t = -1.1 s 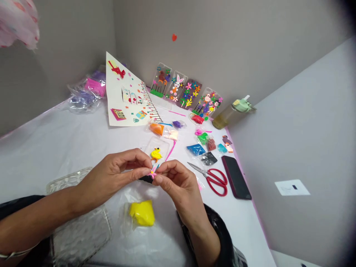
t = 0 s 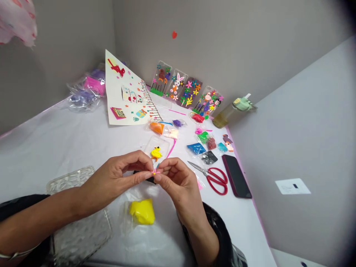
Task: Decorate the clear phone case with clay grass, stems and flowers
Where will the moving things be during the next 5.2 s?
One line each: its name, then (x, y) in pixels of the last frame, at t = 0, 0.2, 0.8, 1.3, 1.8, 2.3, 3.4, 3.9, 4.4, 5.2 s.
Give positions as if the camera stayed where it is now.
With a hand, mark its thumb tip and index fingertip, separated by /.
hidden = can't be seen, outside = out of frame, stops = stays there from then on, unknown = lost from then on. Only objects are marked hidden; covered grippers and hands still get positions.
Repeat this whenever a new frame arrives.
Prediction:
right hand: (148, 174)/(158, 169) (151, 172)/(159, 168) (153, 173)/(159, 170) (153, 173)/(159, 170) (155, 169)/(158, 169) (151, 171)/(158, 174) (150, 174)/(152, 177) (149, 176)/(155, 167) stops

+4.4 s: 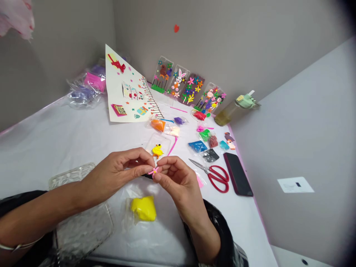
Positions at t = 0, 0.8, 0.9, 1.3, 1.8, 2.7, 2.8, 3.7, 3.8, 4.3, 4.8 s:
small pink clay flower: (155, 171) (157, 169) (156, 169) (155, 170) (155, 170) (156, 169) (156, 169) (160, 163) (162, 160) (155, 159) (151, 155)
left hand: (154, 168)/(153, 172) (150, 165)/(154, 167) (149, 165)/(155, 168) (151, 167)/(154, 172) (151, 167)/(153, 172) (154, 169)/(153, 173) (152, 169)/(154, 173) (149, 154)/(147, 159) (149, 151)/(148, 156) (151, 156)/(151, 157) (148, 150)/(149, 154)
right hand: (149, 173)/(157, 166) (150, 172)/(158, 165) (150, 172)/(159, 166) (147, 175)/(157, 167) (146, 176)/(157, 166) (149, 171)/(159, 166) (150, 170)/(158, 166) (157, 164)/(163, 162) (158, 160)/(164, 160) (154, 157)/(157, 159) (167, 153)/(164, 152)

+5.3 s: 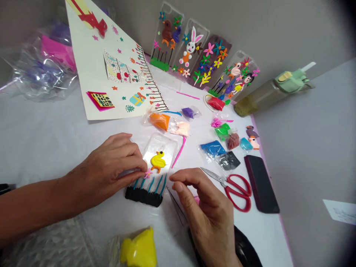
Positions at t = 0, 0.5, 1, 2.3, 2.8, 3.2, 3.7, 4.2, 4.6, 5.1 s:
pink plastic sculpting tool: (179, 152) (179, 152) (179, 152) (179, 152) (179, 152) (182, 162) (185, 186) (161, 184) (155, 188) (154, 188)
left hand: (144, 170)/(145, 174) (142, 168)/(145, 174) (141, 167)/(146, 175) (132, 166)/(140, 174) (131, 165)/(139, 174) (132, 167)/(140, 174) stops
right hand: (176, 180)/(170, 186) (176, 181)/(170, 187) (205, 181)/(200, 187) (183, 196)/(180, 203) (201, 162)/(193, 169) (193, 156)/(191, 166) (178, 175)/(161, 186) (154, 180)/(152, 182) (149, 186)/(146, 186) (149, 186)/(146, 191)

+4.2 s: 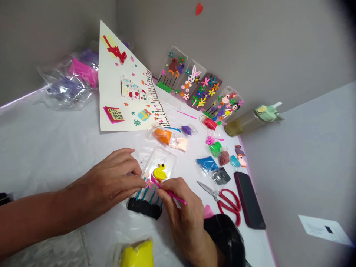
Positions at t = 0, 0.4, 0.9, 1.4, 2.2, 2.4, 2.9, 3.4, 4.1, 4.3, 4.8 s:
pink plastic sculpting tool: (169, 193) (162, 197) (160, 197) (160, 197) (175, 189) (173, 189) (172, 188) (172, 189) (170, 198) stops
right hand: (161, 190)/(157, 192) (155, 196)/(150, 196) (155, 196)/(149, 201) (155, 195)/(149, 197) (175, 187)/(170, 194) (173, 188)/(169, 195) (171, 186)/(166, 192) (173, 186)/(167, 193) (168, 195)/(162, 201) stops

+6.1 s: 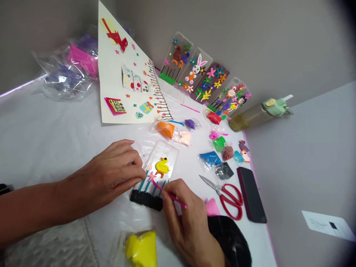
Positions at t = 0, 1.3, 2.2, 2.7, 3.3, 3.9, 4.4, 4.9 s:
pink plastic sculpting tool: (170, 194) (175, 188) (171, 181) (170, 179) (169, 177) (172, 176) (177, 185) (172, 197)
left hand: (139, 172)/(143, 182) (140, 174)/(152, 180) (140, 171)/(147, 179) stops
right hand: (169, 191)/(161, 199) (174, 184)/(169, 194) (171, 179)/(168, 184) (169, 178)/(167, 183) (168, 175)/(167, 180) (170, 172)/(168, 179) (176, 182)/(172, 189) (164, 193)/(163, 198)

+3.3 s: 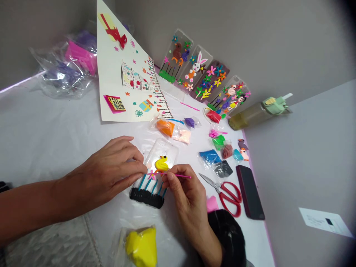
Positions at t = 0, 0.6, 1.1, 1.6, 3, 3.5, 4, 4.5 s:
pink plastic sculpting tool: (169, 174) (172, 173) (177, 183) (172, 194) (167, 194) (165, 194) (161, 196) (149, 198)
right hand: (168, 172)/(167, 178) (170, 170)/(168, 176) (176, 179)/(172, 186) (164, 190)/(163, 195) (160, 193)/(158, 195) (157, 192)/(155, 193) (152, 194)/(151, 196) (144, 199)/(140, 206)

